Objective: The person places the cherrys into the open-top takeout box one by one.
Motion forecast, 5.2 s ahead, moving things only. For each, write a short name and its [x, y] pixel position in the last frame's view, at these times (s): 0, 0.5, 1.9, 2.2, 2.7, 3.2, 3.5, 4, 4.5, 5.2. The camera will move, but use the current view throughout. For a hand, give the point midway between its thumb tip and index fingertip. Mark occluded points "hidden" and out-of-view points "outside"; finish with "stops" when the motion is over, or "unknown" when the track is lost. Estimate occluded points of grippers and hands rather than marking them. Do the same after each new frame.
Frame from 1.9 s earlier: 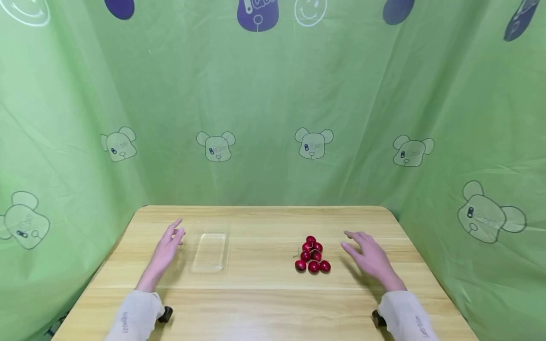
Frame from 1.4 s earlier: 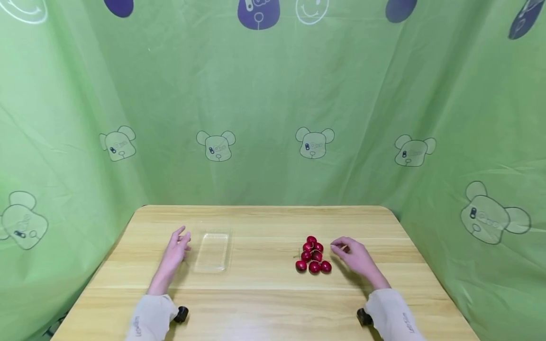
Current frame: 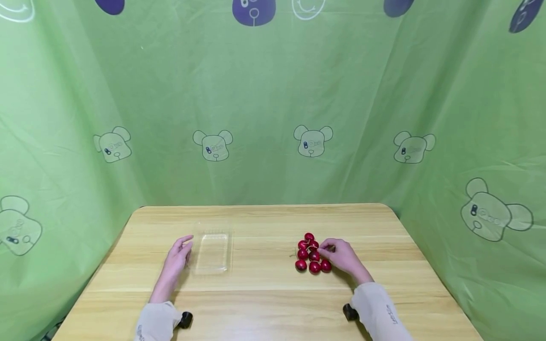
red cherry: [303, 255] [303, 255] [305, 256] [307, 254] [308, 251] [300, 245] [293, 243] [281, 237] [265, 235] [243, 231]
right hand: [331, 249] [330, 246] [326, 243] [327, 242] [327, 238] [320, 233] [314, 232] [301, 227] [286, 224] [264, 220]

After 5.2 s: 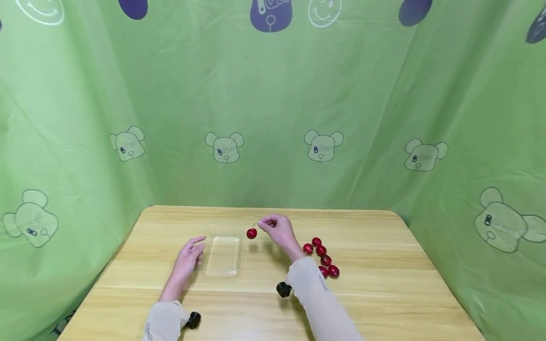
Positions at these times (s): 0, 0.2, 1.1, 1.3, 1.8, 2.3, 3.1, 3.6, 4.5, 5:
red cherry: [252, 233] [245, 232] [236, 231] stops
right hand: [272, 223] [266, 222] [256, 222] [255, 222] [254, 225] [255, 226] [255, 226] [256, 226] [294, 221] [322, 232]

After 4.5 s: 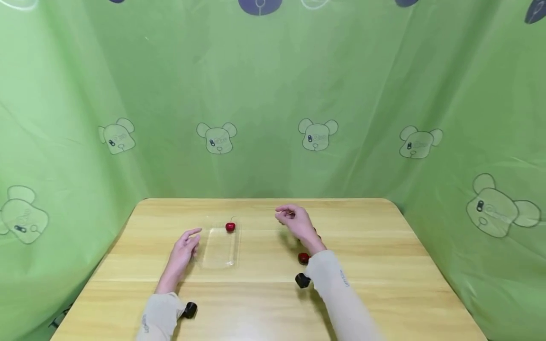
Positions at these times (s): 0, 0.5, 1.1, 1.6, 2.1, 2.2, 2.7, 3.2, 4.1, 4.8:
red cherry: [327, 261] [327, 261] [327, 261] [327, 261] [327, 261] [327, 261] [323, 258] [321, 256] [311, 252] [309, 249]
right hand: [288, 212] [317, 223] [334, 247] [333, 252] [331, 253] [331, 253] [331, 247] [333, 246] [333, 255] [331, 255]

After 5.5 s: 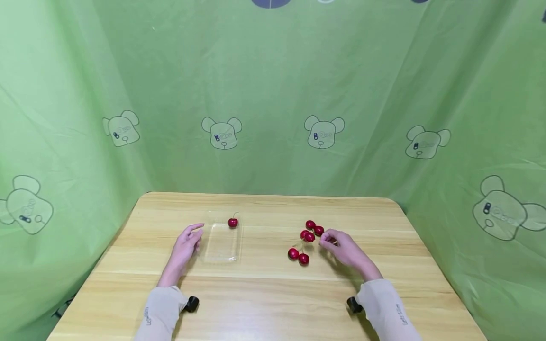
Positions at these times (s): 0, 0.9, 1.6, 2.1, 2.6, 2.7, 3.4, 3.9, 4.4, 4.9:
red cherry: [310, 238] [293, 233] [271, 227] [253, 224] [236, 224] [233, 224] [230, 226] stops
right hand: [333, 242] [318, 233] [295, 224] [277, 221] [259, 220] [258, 220] [252, 220] stops

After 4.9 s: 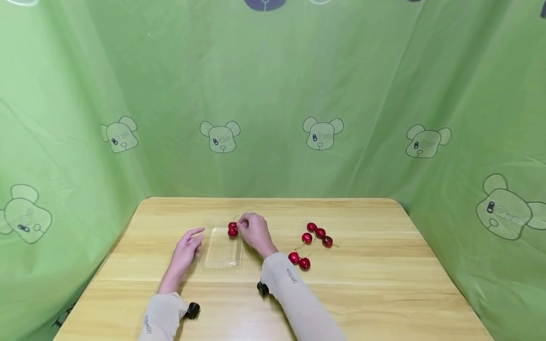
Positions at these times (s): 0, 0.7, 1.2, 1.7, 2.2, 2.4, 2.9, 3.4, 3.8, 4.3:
right hand: [252, 223] [251, 224] [258, 219] [277, 225] [308, 233] [317, 236] [324, 246] [320, 251] stops

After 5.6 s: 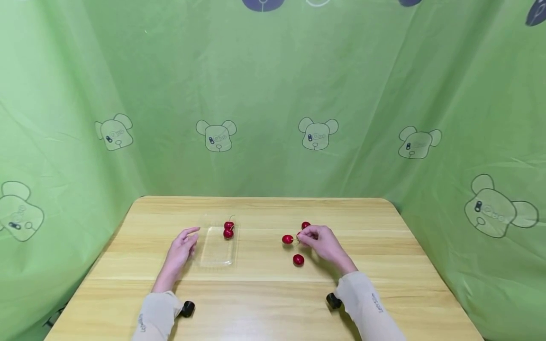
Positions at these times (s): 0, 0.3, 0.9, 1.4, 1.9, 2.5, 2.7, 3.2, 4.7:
red cherry: [288, 239] [286, 239] [281, 234] [271, 235] [263, 232] [253, 234] [248, 235] [238, 235] [227, 241]
right hand: [311, 237] [311, 236] [305, 231] [287, 226] [281, 223] [272, 225] [267, 226] [258, 226] [250, 228]

